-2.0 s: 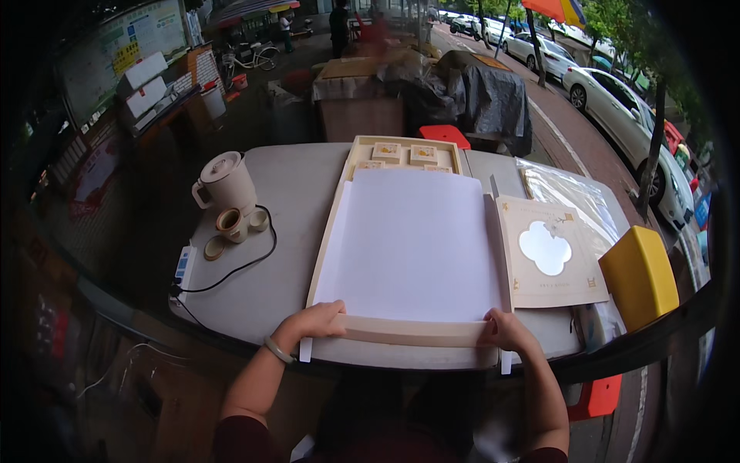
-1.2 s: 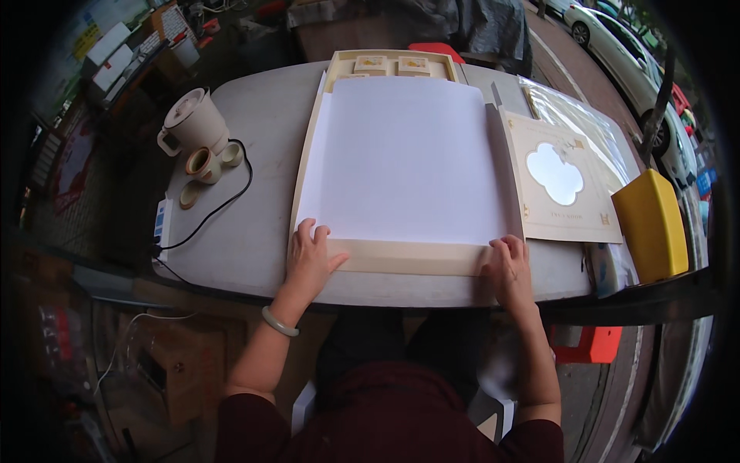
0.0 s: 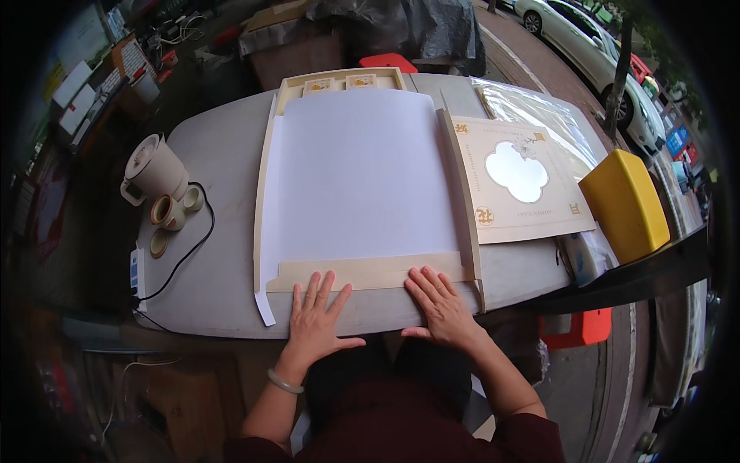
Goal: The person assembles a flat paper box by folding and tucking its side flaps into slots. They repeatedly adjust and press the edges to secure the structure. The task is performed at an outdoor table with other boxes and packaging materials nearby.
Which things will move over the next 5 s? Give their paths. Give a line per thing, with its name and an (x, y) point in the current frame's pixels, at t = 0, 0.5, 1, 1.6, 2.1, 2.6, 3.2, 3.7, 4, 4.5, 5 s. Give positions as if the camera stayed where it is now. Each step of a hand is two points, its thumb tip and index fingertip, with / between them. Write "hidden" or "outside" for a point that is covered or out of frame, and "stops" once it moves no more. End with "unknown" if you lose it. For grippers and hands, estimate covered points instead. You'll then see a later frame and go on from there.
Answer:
white and beige folding paper box: (363, 179) (365, 189) (361, 190) (362, 187) (356, 187) (365, 192) (361, 192) (360, 193) (375, 195) stops
left hand: (365, 341)/(350, 286) (391, 347)/(384, 289) (385, 346)/(385, 292) (373, 345)/(375, 295) (359, 343)/(352, 293) (347, 344)/(339, 290) (341, 343)/(325, 289) (359, 346)/(341, 288) (374, 353)/(372, 294) (355, 354)/(357, 304) (354, 353)/(354, 306)
right hand: (401, 333)/(410, 279) (400, 335)/(412, 289) (388, 338)/(391, 293) (414, 334)/(421, 285) (423, 331)/(431, 281) (430, 337)/(438, 283) (442, 334)/(446, 287) (413, 343)/(426, 284) (377, 348)/(375, 291) (440, 340)/(455, 284) (438, 340)/(463, 286)

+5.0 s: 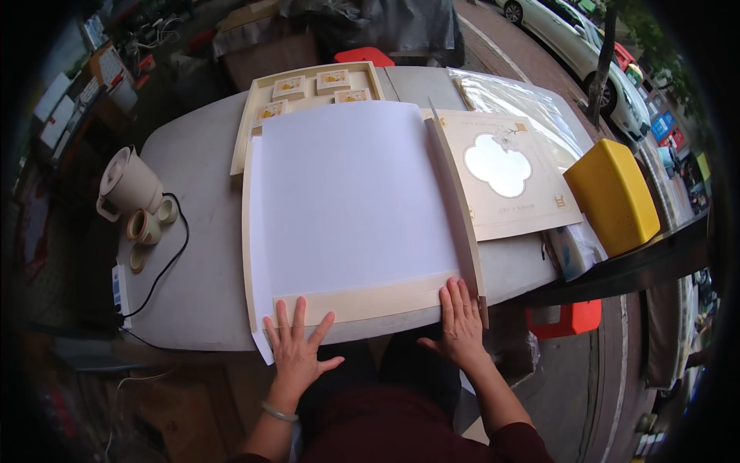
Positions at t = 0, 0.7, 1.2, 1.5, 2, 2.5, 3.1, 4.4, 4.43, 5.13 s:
white and beige folding paper box: (351, 198) (347, 211) (351, 225) (345, 225) (346, 220) (342, 222) (341, 227) (358, 225) (359, 224) (348, 221)
left hand: (338, 360)/(333, 314) (324, 325)/(319, 287) (324, 348)/(329, 341) (323, 354)/(327, 341) (245, 325)/(246, 312) (258, 303)/(251, 310) (280, 308)/(262, 316) (265, 318)/(256, 297) stops
right hand: (422, 342)/(444, 287) (438, 300)/(441, 269) (423, 329)/(425, 329) (426, 334)/(425, 329) (427, 334)/(425, 328) (409, 348)/(410, 326) (289, 349)/(279, 336) (480, 339)/(488, 297) (482, 335)/(486, 299) (458, 281)/(474, 273)

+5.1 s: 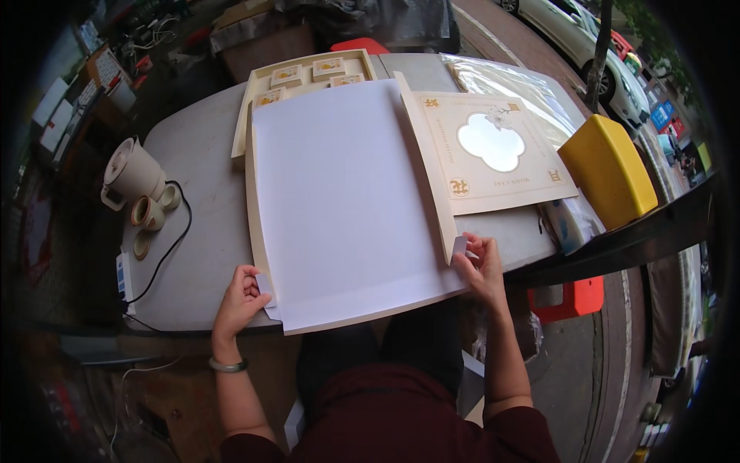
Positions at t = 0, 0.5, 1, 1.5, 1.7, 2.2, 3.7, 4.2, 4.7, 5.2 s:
left hand: (269, 296)/(259, 275) (272, 294)/(261, 275) (270, 294)/(260, 275) (273, 294)/(259, 283) (282, 301)/(262, 298) (262, 293)/(262, 296) (272, 294)/(268, 278) (273, 298)/(276, 279) (276, 295)/(272, 277) (274, 293)/(253, 263)
right hand: (457, 253)/(472, 246) (464, 253)/(471, 242) (474, 243)/(472, 233) (482, 242)/(481, 234) (479, 246)/(480, 237) (464, 254)/(472, 240) (459, 248)/(461, 241) stops

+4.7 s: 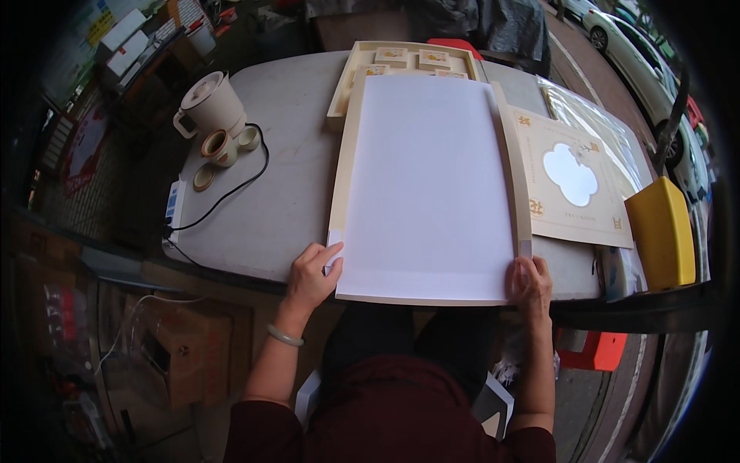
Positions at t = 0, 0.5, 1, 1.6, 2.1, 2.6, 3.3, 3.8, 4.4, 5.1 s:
left hand: (337, 261)/(339, 242) (334, 259)/(323, 224) unknown
right hand: (520, 265)/(519, 259) (518, 268)/(521, 256) (520, 267)/(528, 261) (530, 262)/(533, 258) (526, 271)/(528, 258) (514, 293)/(513, 277) (494, 300)/(493, 297) (486, 293)/(487, 288) (479, 287)/(483, 282) (506, 279)/(506, 279)

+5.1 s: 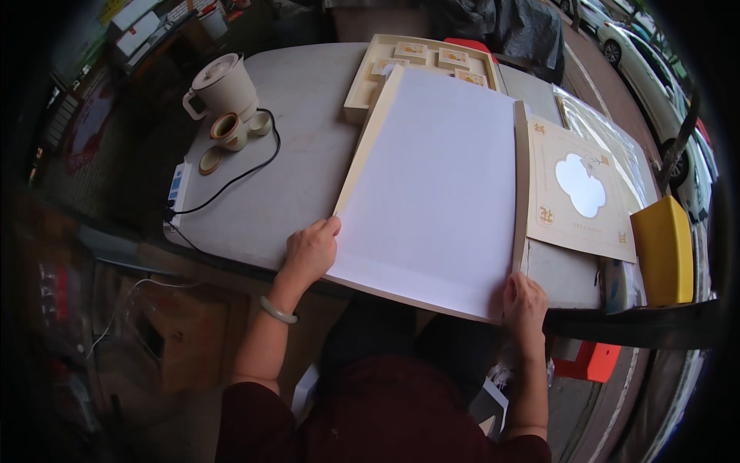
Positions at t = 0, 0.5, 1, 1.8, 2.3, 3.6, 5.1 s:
white and beige folding paper box: (434, 184) (435, 186) (440, 186) (439, 181) (440, 186) (438, 184) (456, 190)
left hand: (329, 234)/(332, 227) (322, 237)/(332, 233) (322, 247)/(329, 235) (325, 253)/(330, 240) (323, 257)/(325, 247) (315, 275)/(331, 252) (323, 256)/(325, 254)
right hand: (514, 284)/(514, 283) (513, 285)/(514, 283) (519, 307)/(511, 288) (506, 306)/(511, 300) (504, 317)/(508, 305) (513, 311)/(511, 294) (491, 288)/(496, 288)

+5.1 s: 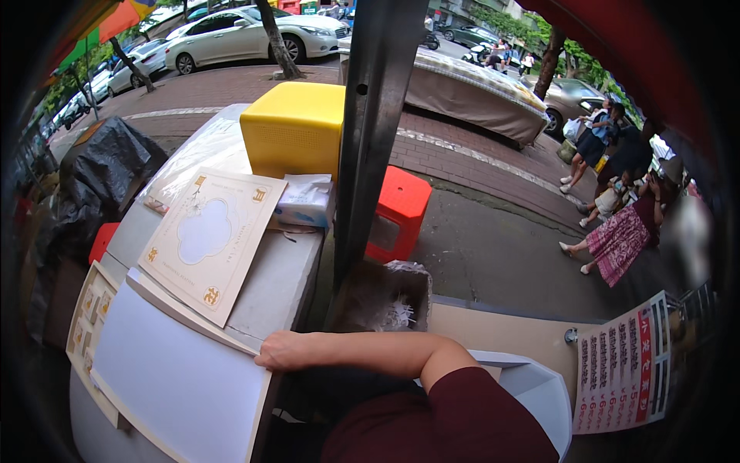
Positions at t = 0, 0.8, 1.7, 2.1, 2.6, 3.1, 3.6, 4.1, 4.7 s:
right hand: (273, 365)/(274, 360) (270, 352)/(273, 351) (285, 353)/(285, 346) (286, 353)/(284, 347) (291, 352)/(286, 342) stops

